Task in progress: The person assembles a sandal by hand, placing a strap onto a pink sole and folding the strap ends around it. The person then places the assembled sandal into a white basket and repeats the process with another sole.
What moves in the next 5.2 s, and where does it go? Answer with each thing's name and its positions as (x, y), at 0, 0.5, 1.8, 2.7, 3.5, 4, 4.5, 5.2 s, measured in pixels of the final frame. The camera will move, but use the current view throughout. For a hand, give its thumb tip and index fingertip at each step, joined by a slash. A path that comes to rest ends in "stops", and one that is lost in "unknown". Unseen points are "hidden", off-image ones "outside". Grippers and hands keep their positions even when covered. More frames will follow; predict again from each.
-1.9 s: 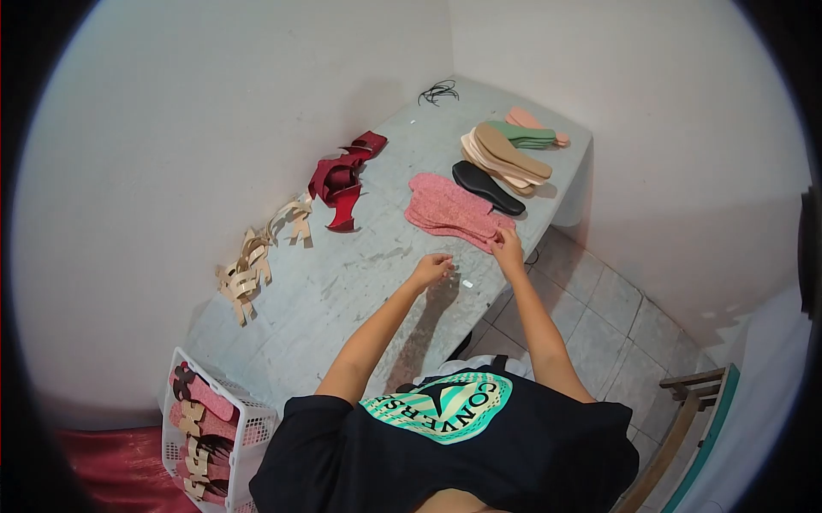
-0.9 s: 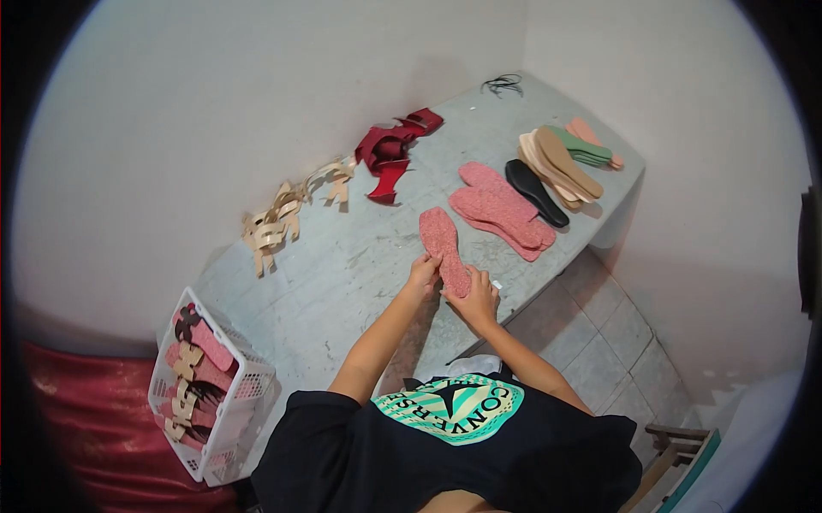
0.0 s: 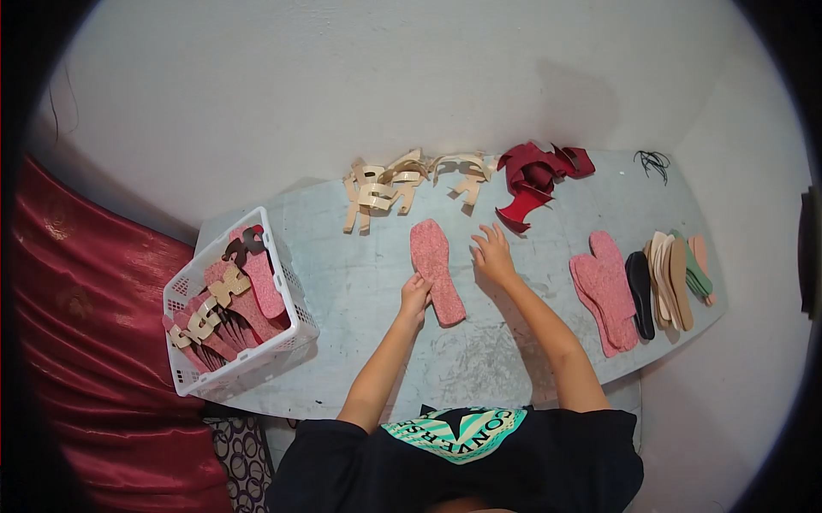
pink speckled sole: (437, 272) (437, 285) (480, 284) (479, 353) (480, 361) (480, 362) (484, 366) (485, 369)
beige H-shaped strap: (462, 168) (463, 168) (472, 198) (473, 303) (473, 315) (469, 319) (473, 319) (475, 323)
left hand: (432, 277)/(431, 269) (433, 291)/(432, 281) (467, 285)/(474, 278) (469, 370)/(468, 341) (467, 362)/(474, 341) (457, 350)/(472, 337) (481, 345)/(481, 329) (490, 346)/(487, 332)
right hand: (476, 252)/(473, 238) (477, 212)/(469, 200) (519, 220)/(512, 206) (513, 344)/(529, 311) (511, 360)/(518, 331) (513, 362)/(520, 334) (514, 364)/(523, 337) (514, 366)/(520, 341)

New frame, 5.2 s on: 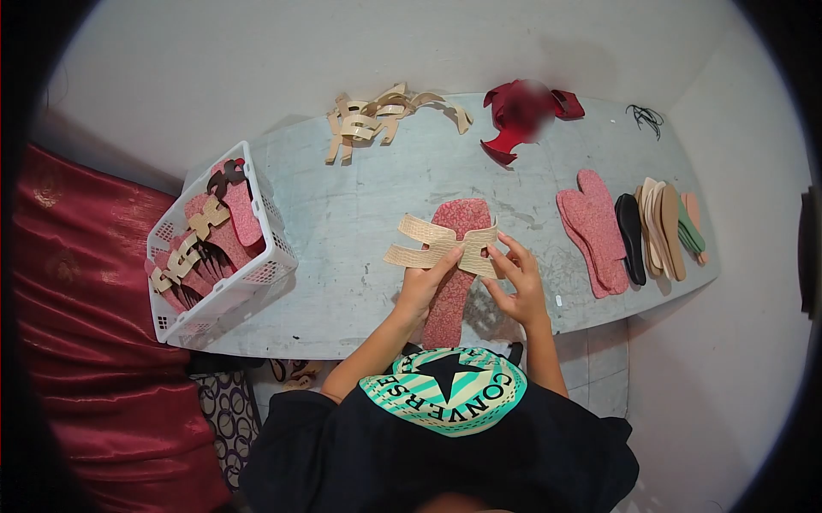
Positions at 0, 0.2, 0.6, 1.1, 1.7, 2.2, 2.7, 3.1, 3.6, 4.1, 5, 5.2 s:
pink speckled sole: (452, 278) (453, 279) (444, 273) (397, 265) stops
beige H-shaped strap: (452, 246) (450, 247) (434, 244) (411, 233) (413, 235) (420, 239) stops
left hand: (455, 250)/(455, 239) (455, 249)/(455, 238) (443, 242)/(443, 234) (438, 253)/(432, 248) (437, 260)/(441, 246) (429, 269)/(426, 266) (424, 273)/(418, 269) (430, 300)/(416, 268) (429, 300)/(418, 264) (430, 301)/(419, 263) (430, 301)/(424, 254) unknown

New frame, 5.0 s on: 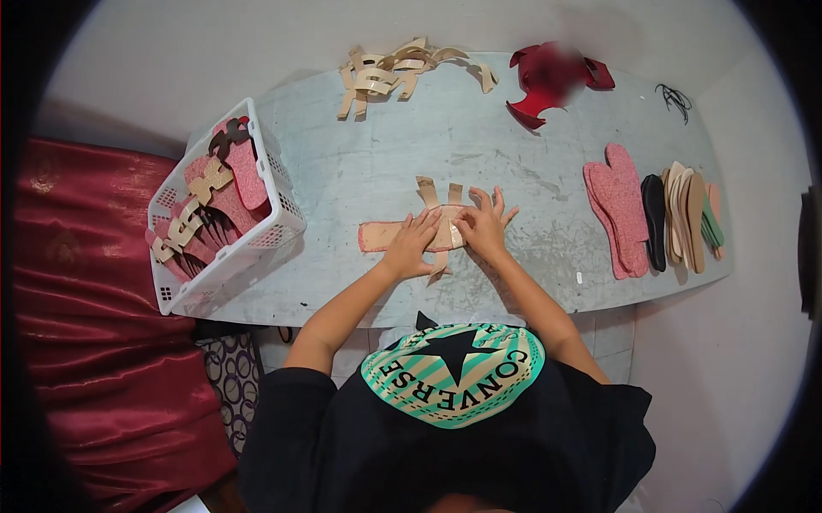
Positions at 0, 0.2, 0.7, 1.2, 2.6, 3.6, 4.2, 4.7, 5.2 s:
beige H-shaped strap: (439, 200) (439, 199) (438, 201) (451, 223) (444, 220) (445, 228) stops
right hand: (456, 223)/(461, 224) (456, 223)/(460, 224) (456, 221)/(483, 176) (456, 222)/(491, 173) unknown

